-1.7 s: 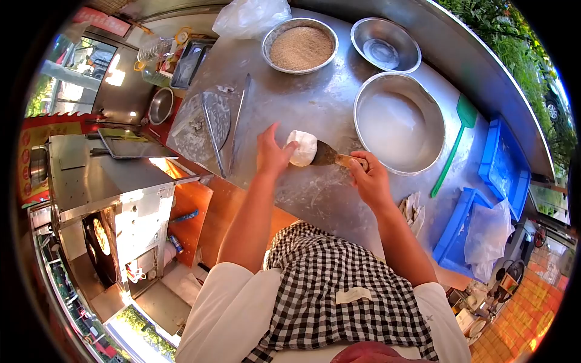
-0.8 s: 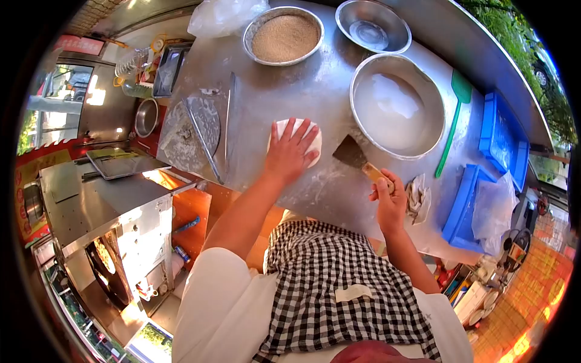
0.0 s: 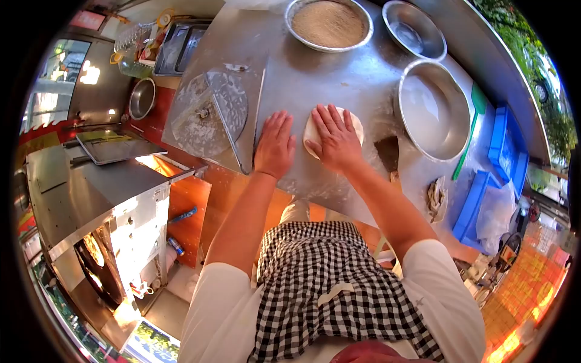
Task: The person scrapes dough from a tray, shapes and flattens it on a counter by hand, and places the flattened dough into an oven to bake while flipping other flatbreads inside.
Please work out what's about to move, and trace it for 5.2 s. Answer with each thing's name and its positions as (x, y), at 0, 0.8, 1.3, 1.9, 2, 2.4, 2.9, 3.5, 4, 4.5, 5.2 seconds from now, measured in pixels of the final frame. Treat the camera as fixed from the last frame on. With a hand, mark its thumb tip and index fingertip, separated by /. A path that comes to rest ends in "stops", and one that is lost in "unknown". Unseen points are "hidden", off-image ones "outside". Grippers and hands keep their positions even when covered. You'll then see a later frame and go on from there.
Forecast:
left hand: (293, 135)/(291, 114) (292, 133)/(290, 114) (290, 132)/(290, 113) (291, 131)/(290, 114) (291, 132)/(291, 114) (289, 132)/(289, 117) (354, 128)/(350, 102) (357, 153)/(365, 132) (330, 149)/(321, 117) (310, 169)/(306, 141) (272, 175)/(265, 155)
right hand: (310, 138)/(317, 109) (345, 80)/(329, 82) (344, 2)/(335, 4) (339, 113)/(329, 120) (355, 102)/(343, 106) (333, 110)/(317, 115) (385, 129)/(367, 132) (404, 142)/(388, 143) (357, 118)/(346, 118) (310, 135)/(313, 107) (289, 166)/(291, 131)

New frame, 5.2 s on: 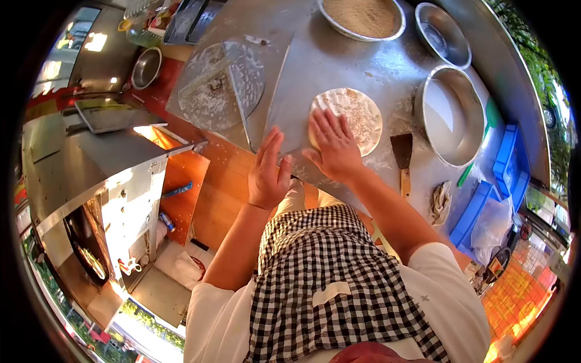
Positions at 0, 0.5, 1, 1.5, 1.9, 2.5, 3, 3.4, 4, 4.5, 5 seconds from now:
white dough piece: (346, 123) (350, 124) (353, 125) (354, 125) (358, 122) (354, 124) (353, 126) (353, 126) (347, 127) (346, 126) (340, 132)
left hand: (287, 157)/(283, 135) (354, 169)/(361, 141) (371, 177)/(381, 147) (378, 144)/(385, 114) (383, 150)/(392, 124) (349, 170)/(354, 139) (345, 165)/(339, 128) (350, 180)/(354, 145) (347, 180)/(351, 148) (312, 169)/(299, 141) (318, 163)/(305, 139)
right hand: (305, 149)/(311, 114) (371, 152)/(380, 127) (405, 159)/(409, 146) (410, 151)/(410, 141) (407, 141)/(404, 132) (387, 118)/(372, 116) (385, 124)/(371, 123) (394, 118)/(390, 114) (374, 131)/(379, 128) (380, 122)/(379, 121) (367, 124)/(369, 125)

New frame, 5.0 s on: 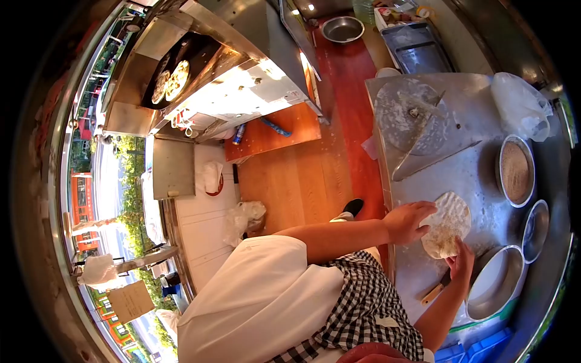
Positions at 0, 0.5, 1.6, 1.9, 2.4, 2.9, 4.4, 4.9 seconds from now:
white dough piece: (446, 225) (451, 225) (425, 217) (415, 209) (274, 150) (184, 144) (123, 113) (127, 114)
left hand: (426, 229)/(434, 209) (440, 226)/(442, 216) (409, 202)/(424, 202) (408, 192)/(428, 190) (265, 137)/(288, 123) (170, 140)/(183, 122) (133, 104)/(132, 99) (139, 108)/(135, 101)
right hand: (458, 237)/(456, 239) (461, 235)/(457, 238) (401, 248)/(407, 242) (383, 254)/(392, 240) (333, 169)/(332, 166) (216, 106)/(204, 121) (152, 95)/(153, 102) (159, 73)/(162, 77)

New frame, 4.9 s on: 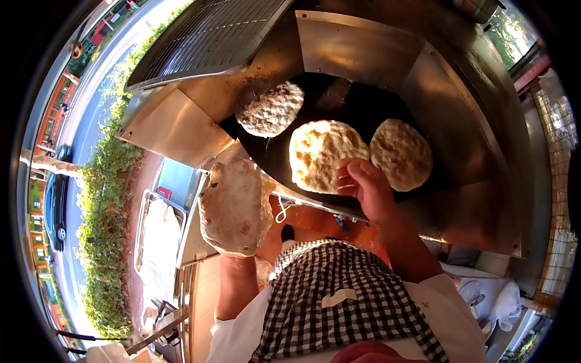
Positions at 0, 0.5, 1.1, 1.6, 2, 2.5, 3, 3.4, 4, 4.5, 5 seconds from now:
white dough piece: (236, 207) (204, 192) (188, 203) (205, 197) (223, 192) (218, 190) (214, 184) (222, 175) (228, 178) (240, 176) (245, 176)
round dimpled flatbread: (328, 156) (334, 158) (339, 164) (344, 149) (354, 150) (361, 158) (356, 157) (362, 146) stops
left hand: (261, 193)/(253, 164) (235, 180)/(231, 153) (234, 185)/(230, 160) (239, 183)/(237, 162) (245, 181)/(244, 160) (242, 175)/(241, 157) (241, 176)/(230, 150) (250, 172)/(238, 145) (258, 180)/(259, 152) (249, 176)/(259, 146) (272, 175)/(263, 143)
right hand: (352, 163)/(340, 164) (331, 127)/(334, 114) (336, 134)/(339, 127) (373, 175)/(378, 180) (360, 191)/(372, 169) (356, 188)/(369, 162) (335, 192)/(342, 171) (320, 187)/(316, 172) (305, 165)/(286, 169) (314, 157)/(280, 161) (314, 156)/(284, 156)

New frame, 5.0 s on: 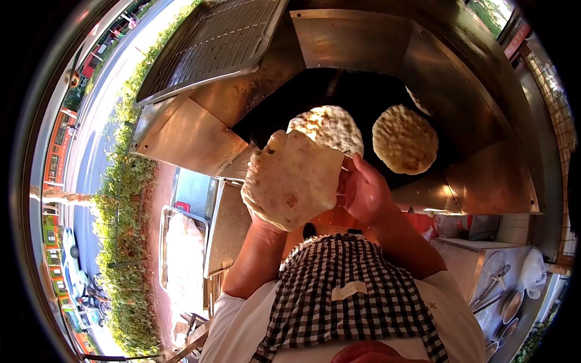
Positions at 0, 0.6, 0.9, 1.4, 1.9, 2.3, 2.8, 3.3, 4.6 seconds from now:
white dough piece: (292, 180) (282, 185) (277, 185) (260, 194) (262, 190) (267, 189) (269, 192) (272, 202) (264, 194)
left hand: (322, 176)/(309, 144) (301, 193)/(305, 157) (314, 185)/(303, 157) (289, 193)/(292, 182) (283, 188)/(284, 169) (295, 188)/(302, 159) (287, 200)/(290, 170) (290, 212)/(290, 187) (292, 187)/(293, 182)
right hand: (358, 152)/(327, 156) (344, 164)/(318, 167) (337, 165)/(309, 169) (345, 174)/(325, 176) (344, 174)/(322, 181) (340, 166)/(303, 177) (347, 164)/(307, 168) (342, 177)/(309, 178) (335, 188)/(323, 185)

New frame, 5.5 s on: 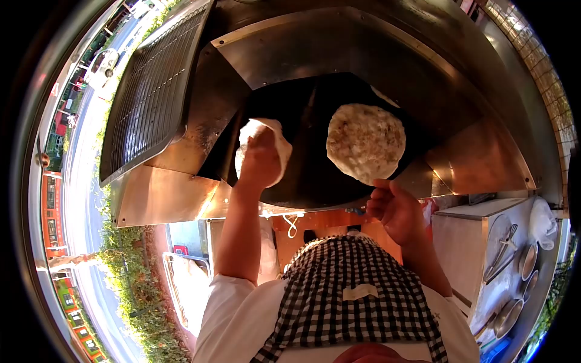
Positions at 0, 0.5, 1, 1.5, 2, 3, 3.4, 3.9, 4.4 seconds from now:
white dough piece: (263, 152) (277, 157) (285, 159) (291, 160) (299, 158) (314, 157) (320, 157) (329, 156) (329, 156)
left hand: (280, 151)/(280, 133) (303, 158)/(303, 136) (321, 163)/(313, 137) (317, 150)/(298, 125) (311, 148)/(287, 125) (352, 167)/(346, 135) (314, 186)/(295, 155) (328, 208)/(320, 172) (350, 212)/(352, 178)
right hand: (396, 183)/(377, 183) (398, 179)/(380, 178) (394, 182)/(377, 182) (384, 184)/(367, 186) (381, 185)/(364, 186) (376, 189)/(359, 193) (380, 190)/(363, 192) (376, 191)/(360, 191) (358, 192)/(360, 169)

